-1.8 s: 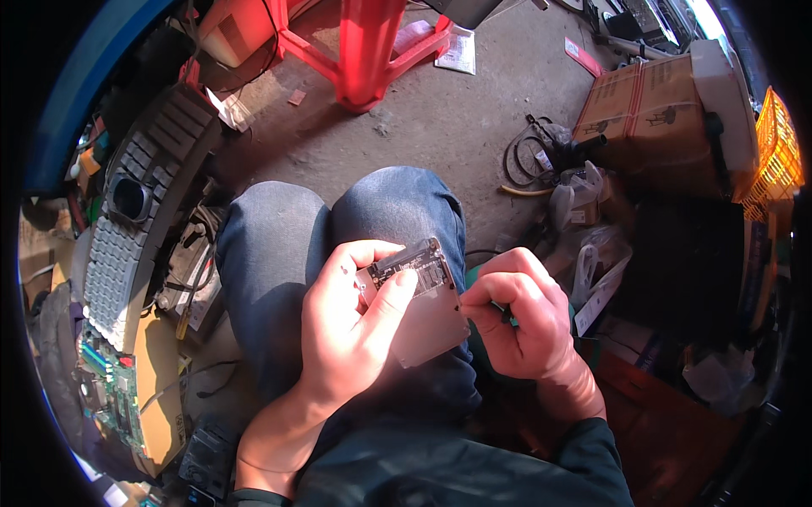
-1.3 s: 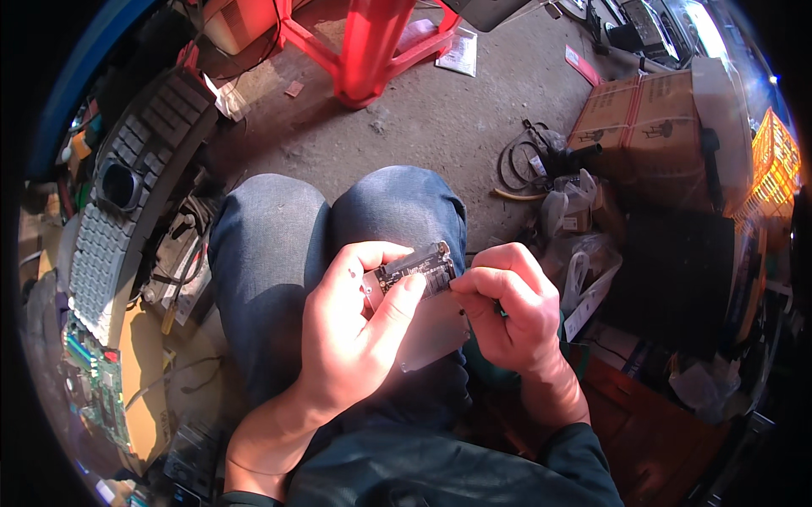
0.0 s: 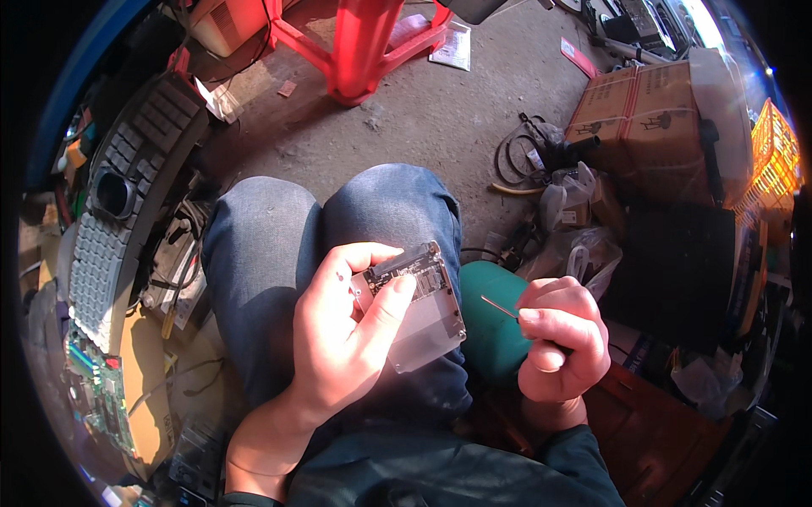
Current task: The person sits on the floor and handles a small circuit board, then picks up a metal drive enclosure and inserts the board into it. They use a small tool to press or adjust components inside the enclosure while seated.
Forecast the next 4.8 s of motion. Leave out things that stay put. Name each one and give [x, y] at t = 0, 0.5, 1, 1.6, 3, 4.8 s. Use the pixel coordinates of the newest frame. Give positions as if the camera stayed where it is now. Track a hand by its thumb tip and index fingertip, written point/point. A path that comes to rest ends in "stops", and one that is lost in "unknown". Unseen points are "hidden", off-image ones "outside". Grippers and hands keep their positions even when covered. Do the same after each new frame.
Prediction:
metal drive enclosure with circuit board: [419, 308] [418, 309] [418, 308] [417, 309] [422, 300] [403, 284]
small black precision screwdriver: [510, 313] [480, 306] [465, 297] [480, 307] hidden hidden
left hand: [404, 282]/[395, 259] [403, 281]/[397, 258] [400, 284]/[393, 260] [402, 281]/[396, 257] [418, 274]/[412, 250] [366, 285]/[349, 246]
right hand: [512, 366]/[521, 313] [470, 333]/[488, 303] [477, 314]/[485, 295] [491, 311]/[503, 304] [471, 301]/[495, 302] [458, 312]/[463, 279]

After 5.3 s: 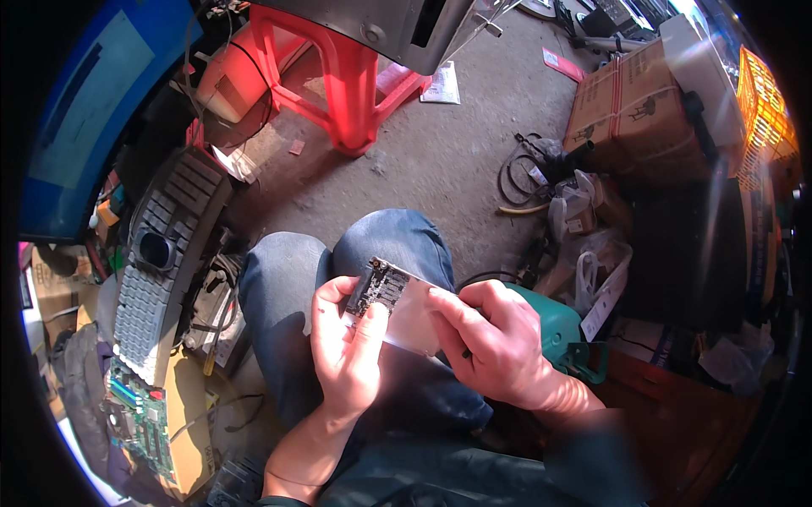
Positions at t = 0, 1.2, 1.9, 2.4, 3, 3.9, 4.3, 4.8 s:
metal drive enclosure with circuit board: [398, 307] [403, 304] [413, 303] [409, 298] [408, 298] [414, 298] stops
small black precision screwdriver: hidden [479, 334] [456, 351] [446, 346] [447, 343] [443, 350] [449, 347] [452, 345]
left hand: [374, 310]/[361, 283] [377, 303]/[368, 277] [365, 301]/[387, 276] [370, 302]/[395, 274] [374, 300]/[396, 271] [381, 302]/[403, 274] stops
right hand: [446, 319]/[439, 299] [446, 313]/[446, 304] [433, 333]/[427, 319] [425, 333]/[416, 325] [423, 330]/[413, 320] [433, 331]/[418, 320] [438, 326]/[424, 321] [440, 325]/[424, 316]

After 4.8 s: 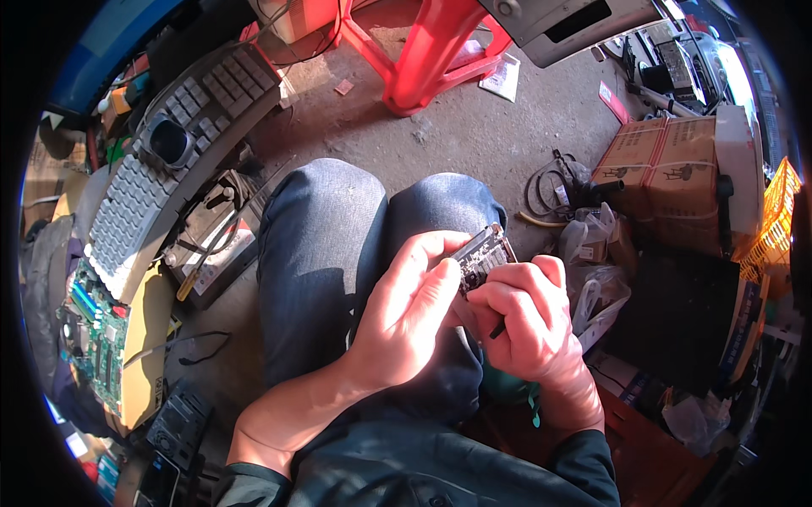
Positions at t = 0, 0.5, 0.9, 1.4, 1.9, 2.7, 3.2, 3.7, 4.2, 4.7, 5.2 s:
small black precision screwdriver: [497, 330] [512, 339] [488, 340] [506, 333] [503, 327] [511, 327] [516, 327] [530, 331] [510, 341] [540, 343] [532, 339]
right hand: [483, 306]/[481, 293] [476, 325]/[487, 310] [483, 319]/[483, 316] [495, 311]/[492, 307] [488, 307]/[484, 301] [486, 306]/[486, 301] [490, 308]/[488, 301] [500, 309]/[500, 296] [478, 317]/[487, 307] [508, 321]/[517, 313] [496, 310]/[497, 294]

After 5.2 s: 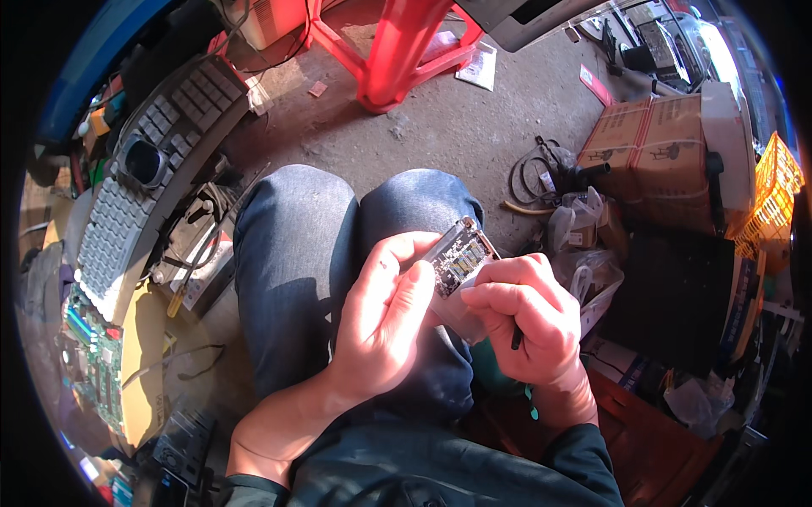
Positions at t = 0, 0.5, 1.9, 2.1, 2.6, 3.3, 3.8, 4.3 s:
metal drive enclosure with circuit board: [461, 275] [476, 274] [490, 264] [489, 280] [478, 274] stops
small black precision screwdriver: [516, 337] [506, 362] [508, 359] [513, 348] [524, 319] [506, 310] [502, 303] [495, 307]
left hand: [419, 266]/[442, 241] [436, 267]/[459, 245] [459, 265]/[476, 241] [449, 258]/[472, 236] [439, 254]/[460, 237] stops
right hand: [477, 308]/[475, 292] [473, 309]/[474, 300] [500, 315]/[491, 277] [502, 340]/[542, 291] [494, 335]/[513, 296] [484, 323]/[505, 300] [487, 303]/[507, 296] [497, 316]/[509, 301]

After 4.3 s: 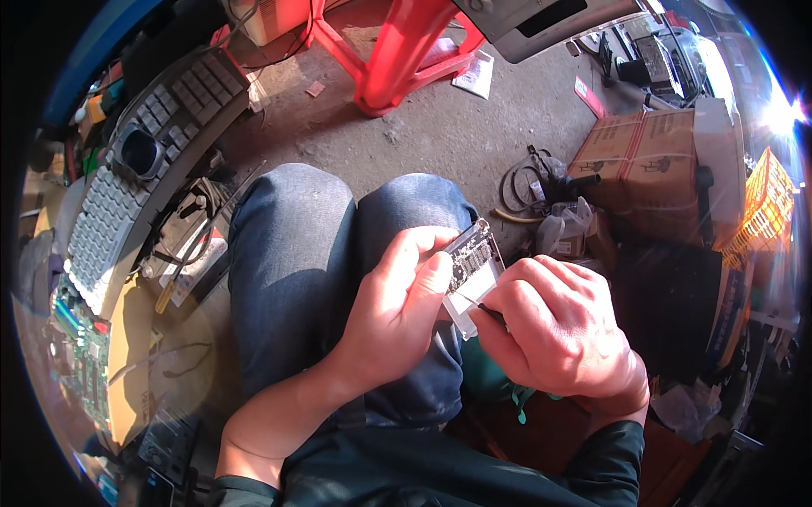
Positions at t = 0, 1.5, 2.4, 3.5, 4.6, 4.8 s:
small black precision screwdriver: [490, 311] [534, 326] [514, 318] [501, 287] stops
left hand: [441, 259]/[458, 242] [437, 258]/[448, 238] [418, 257]/[429, 233] [464, 314]/[471, 244] [461, 319]/[473, 253] [461, 320]/[469, 252]
right hand: [490, 320]/[504, 305] [513, 319]/[505, 310] [496, 294]/[503, 280] [485, 277]/[485, 269] [474, 278]/[471, 271] [476, 284]/[475, 264]

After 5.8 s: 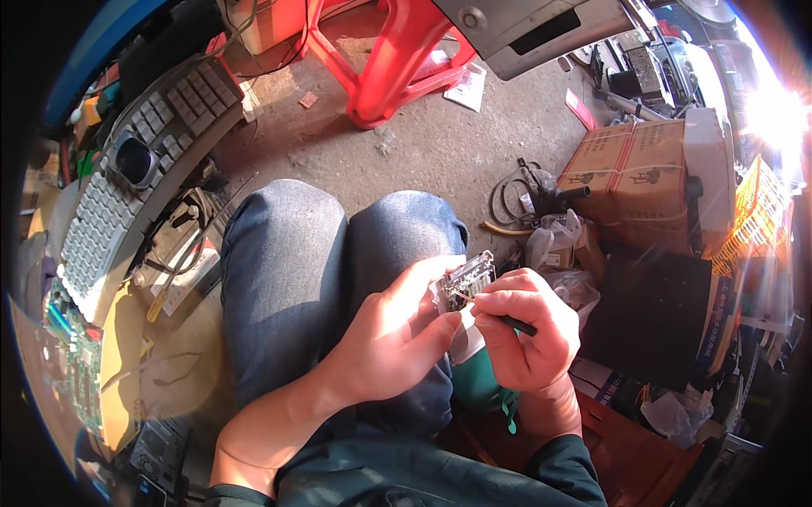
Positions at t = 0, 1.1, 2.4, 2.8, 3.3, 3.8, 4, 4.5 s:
small black precision screwdriver: [511, 322] [490, 310] [477, 317] [464, 312] [481, 327] [521, 315] [520, 314] [490, 302]
left hand: [451, 323]/[456, 266] [447, 320]/[449, 269] [448, 310]/[446, 280] [446, 309]/[443, 281] [438, 304]/[441, 277] [433, 300]/[435, 271] [434, 301]/[437, 270] [437, 308]/[438, 273]
right hand: [474, 316]/[483, 299] [486, 324]/[502, 307] [482, 317]/[493, 314] [480, 320]/[490, 320] [491, 325]/[503, 321] [507, 317]/[525, 312] [504, 317]/[523, 312] [506, 315]/[526, 321]

